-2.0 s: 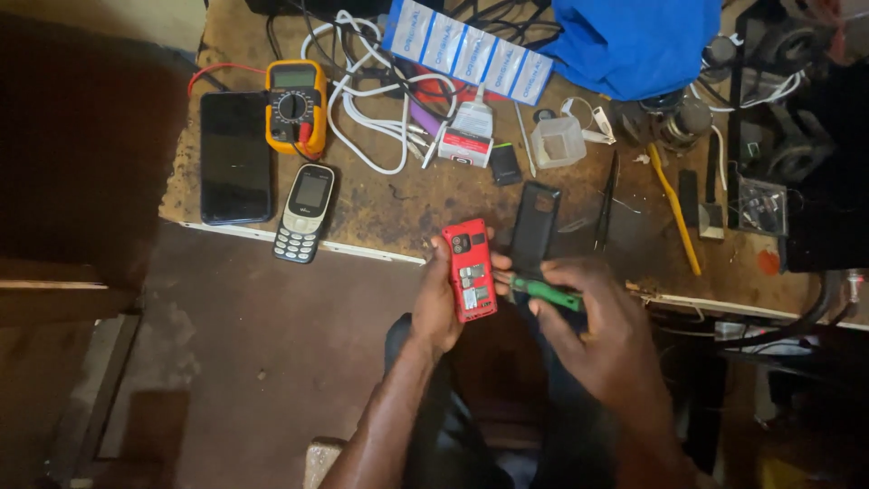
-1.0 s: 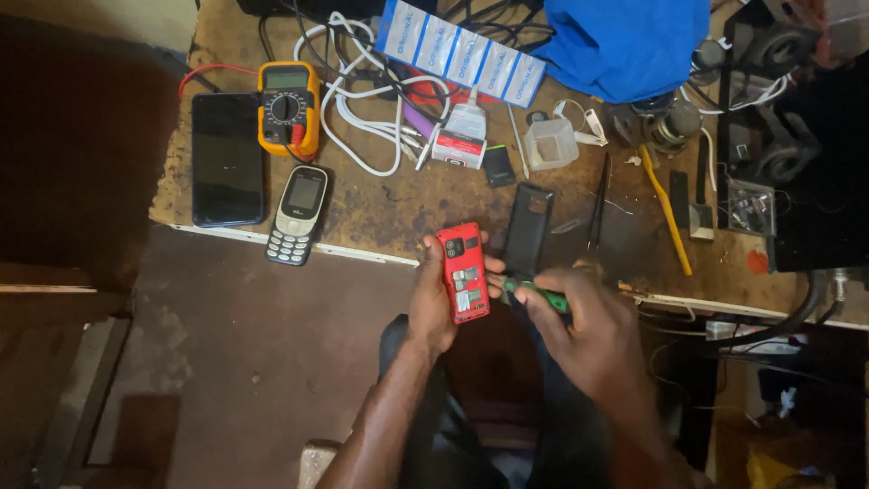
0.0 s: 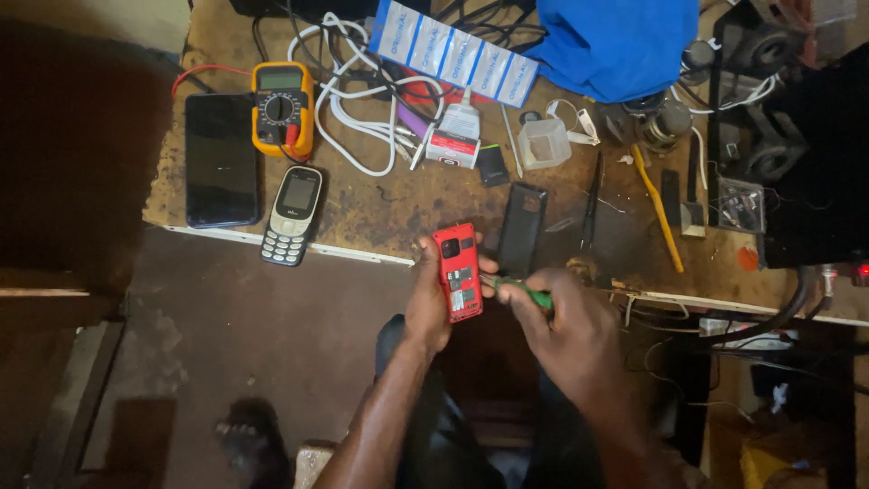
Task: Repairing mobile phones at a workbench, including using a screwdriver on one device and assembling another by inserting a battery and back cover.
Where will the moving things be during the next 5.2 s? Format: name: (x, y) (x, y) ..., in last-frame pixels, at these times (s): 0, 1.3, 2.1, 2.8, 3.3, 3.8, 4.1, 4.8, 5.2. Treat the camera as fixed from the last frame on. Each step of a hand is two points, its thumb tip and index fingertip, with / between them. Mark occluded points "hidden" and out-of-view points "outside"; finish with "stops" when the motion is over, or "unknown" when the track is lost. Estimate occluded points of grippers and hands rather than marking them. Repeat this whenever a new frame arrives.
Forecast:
red phone with open back: (459, 272) (458, 272) (461, 273) (450, 268) (452, 271) (448, 269) (448, 269) (428, 260) (404, 255)
green-handled screwdriver: (523, 291) (515, 297) (597, 242) (568, 192) stops
black back cover with camera cutout: (521, 230) (521, 230) (521, 230) (521, 230) (526, 229) (525, 229) (525, 229) (521, 240) (465, 238)
left hand: (422, 240)/(480, 237) (421, 243)/(479, 241) (425, 242)/(482, 237) (409, 247)/(469, 223) (407, 252)/(469, 224) (405, 252)/(464, 223) (405, 252)/(465, 223) (386, 244)/(443, 214) (355, 244)/(405, 207)
right hand: (514, 292)/(530, 284) (508, 307)/(522, 300) (593, 254)/(591, 237) (526, 261)/(532, 249) (503, 275)/(516, 269) (507, 275)/(516, 272) (508, 275)/(516, 274) (524, 288)/(521, 289) (490, 280)/(481, 281)

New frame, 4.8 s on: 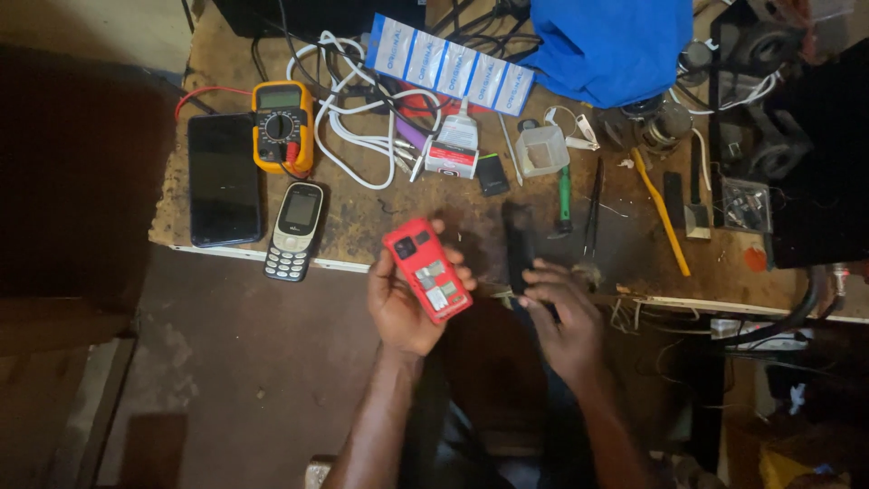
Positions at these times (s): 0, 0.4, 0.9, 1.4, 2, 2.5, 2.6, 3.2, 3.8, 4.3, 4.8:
red phone with open back: (428, 270) (403, 266) (438, 269) (479, 284) (473, 283) (481, 290) (481, 289) (489, 289) (482, 285) (483, 286) (506, 282)
black back cover with camera cutout: (517, 249) (460, 249) (414, 223) stops
left hand: (385, 256)/(441, 224) (354, 257)/(403, 218) (395, 255)/(451, 225) (448, 257)/(498, 244) (443, 265)/(490, 249) (449, 266)/(495, 250) (450, 266)/(497, 251) (461, 265)/(507, 259) (454, 255)/(495, 252) (452, 257)/(494, 253) (520, 314)/(497, 247)
right hand: (525, 296)/(521, 296) (489, 288)/(480, 290) (476, 252)/(468, 236) (484, 311)/(480, 288) (486, 317)/(471, 295) (501, 314)/(491, 294) (498, 313)/(493, 295) (488, 292)/(504, 294) (482, 294)/(493, 285) (503, 288)/(503, 279) (547, 265)/(505, 258)

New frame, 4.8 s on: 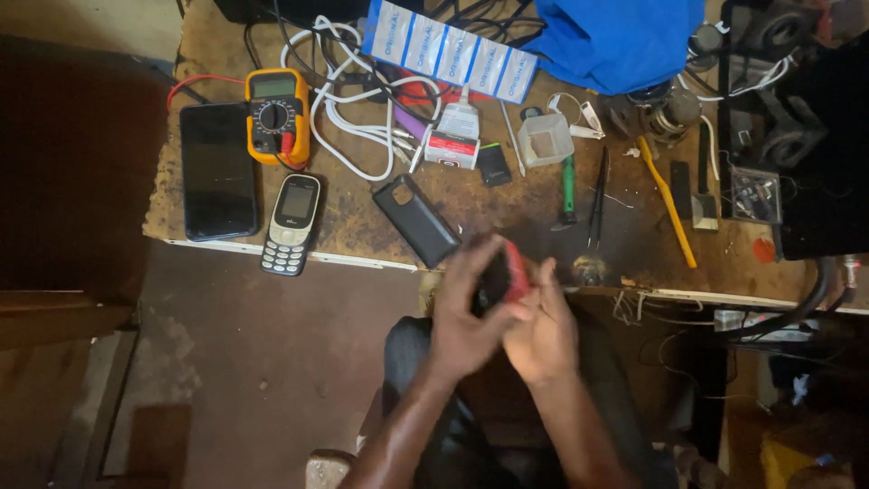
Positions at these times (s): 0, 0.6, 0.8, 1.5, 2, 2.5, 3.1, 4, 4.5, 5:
red phone with open back: (508, 277) (458, 279) (470, 283) (474, 281) (471, 281) (472, 284) (472, 282) (462, 259) (411, 225) (395, 239)
left hand: (522, 311)/(499, 241) (419, 261)/(478, 250) (432, 269)/(485, 242) (438, 267)/(488, 241) (436, 265)/(488, 243) (431, 268)/(490, 243) (433, 272)/(492, 250) (406, 266)/(440, 256) (319, 228)/(293, 225) (323, 236)/(287, 215)
right hand: (550, 259)/(507, 252) (554, 276)/(522, 281) (507, 304)/(487, 290) (492, 322)/(472, 292) (486, 325)/(469, 295) (533, 300)/(522, 301) (485, 302)/(499, 294) (487, 276)/(483, 277) (438, 232)/(450, 228) (464, 225)/(466, 216)

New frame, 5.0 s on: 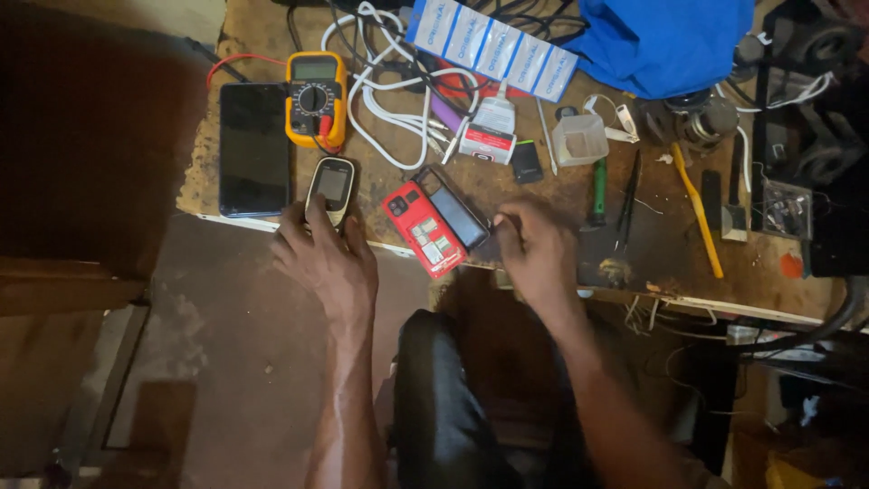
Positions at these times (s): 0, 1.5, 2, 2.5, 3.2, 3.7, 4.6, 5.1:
red phone with open back: (424, 230) (420, 225) (421, 199) stops
silver and black keypad phone: (327, 204) (321, 194) (309, 191) (292, 192) (505, 261) (530, 273) (526, 273) (537, 261)
left hand: (353, 222)/(321, 198) (348, 209)/(311, 193) (334, 210)/(297, 196) (304, 214)/(271, 197) (518, 285)/(478, 224) (544, 296)/(529, 236) (534, 299)/(527, 240) (532, 301)/(529, 275)
right hand: (494, 220)/(497, 211) (421, 259)/(423, 257) (423, 213)/(423, 211) (391, 236)/(386, 227) (548, 278)/(539, 268) (608, 203)/(608, 195) (581, 101)/(582, 108) (375, 231)/(366, 221)

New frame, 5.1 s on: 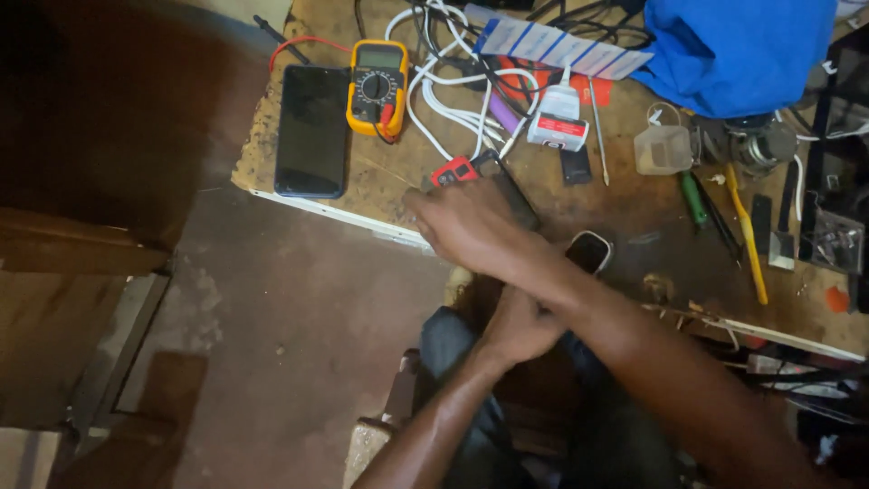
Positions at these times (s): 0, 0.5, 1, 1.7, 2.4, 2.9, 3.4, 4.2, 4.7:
silver and black keypad phone: (580, 265) (561, 274) stops
dark rounded phone back cover: hidden hidden hidden hidden hidden hidden hidden (589, 255) (583, 233)
left hand: (571, 305)/(569, 279) (580, 299)/(563, 245) (578, 285)/(567, 258) (572, 294)/(572, 254) (578, 299)/(570, 263) (587, 314)/(577, 257) (586, 318)/(571, 272) (586, 314)/(577, 268) (586, 316)/(575, 275)
right hand: (424, 220)/(416, 209) (578, 211)/(571, 200) (570, 329)/(567, 310) (576, 337)/(572, 304) (580, 338)/(570, 307) (584, 340)/(580, 316) (589, 335)/(586, 303) (598, 325)/(587, 314) (607, 290)/(597, 286)

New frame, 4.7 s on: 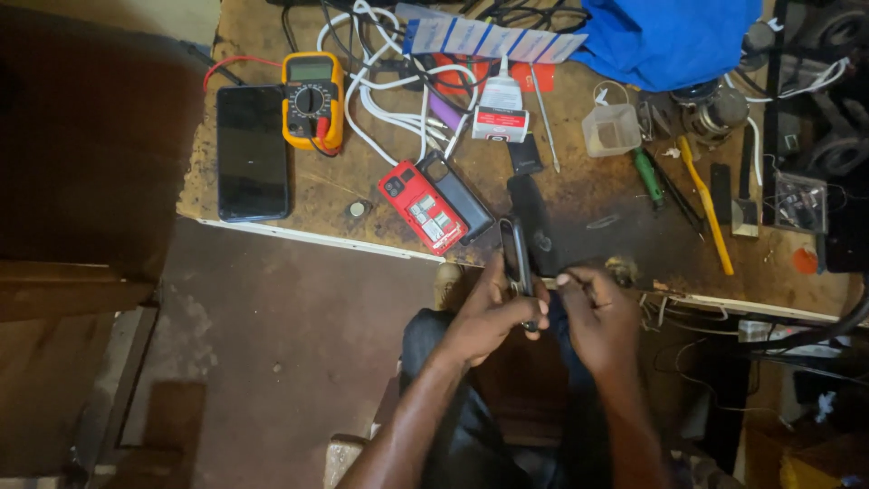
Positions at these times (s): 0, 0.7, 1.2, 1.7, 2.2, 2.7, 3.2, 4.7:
silver and black keypad phone: (520, 273) (499, 283) (548, 292) (572, 310) (562, 308) (559, 303) (557, 301) (551, 297)
left hand: (547, 308)/(534, 268) (524, 300)/(535, 267) (565, 311)/(561, 292) (574, 335)/(576, 302) (570, 327)/(565, 315) (568, 324)/(560, 315) (567, 322)/(562, 311) (559, 318)/(558, 308)
right hand: (570, 279)/(561, 275) (655, 274)/(585, 260) (600, 309)/(603, 269) (627, 312)/(621, 301) (638, 316)/(634, 306) (634, 319)/(631, 309) (632, 319)/(627, 309) (626, 320)/(619, 310)

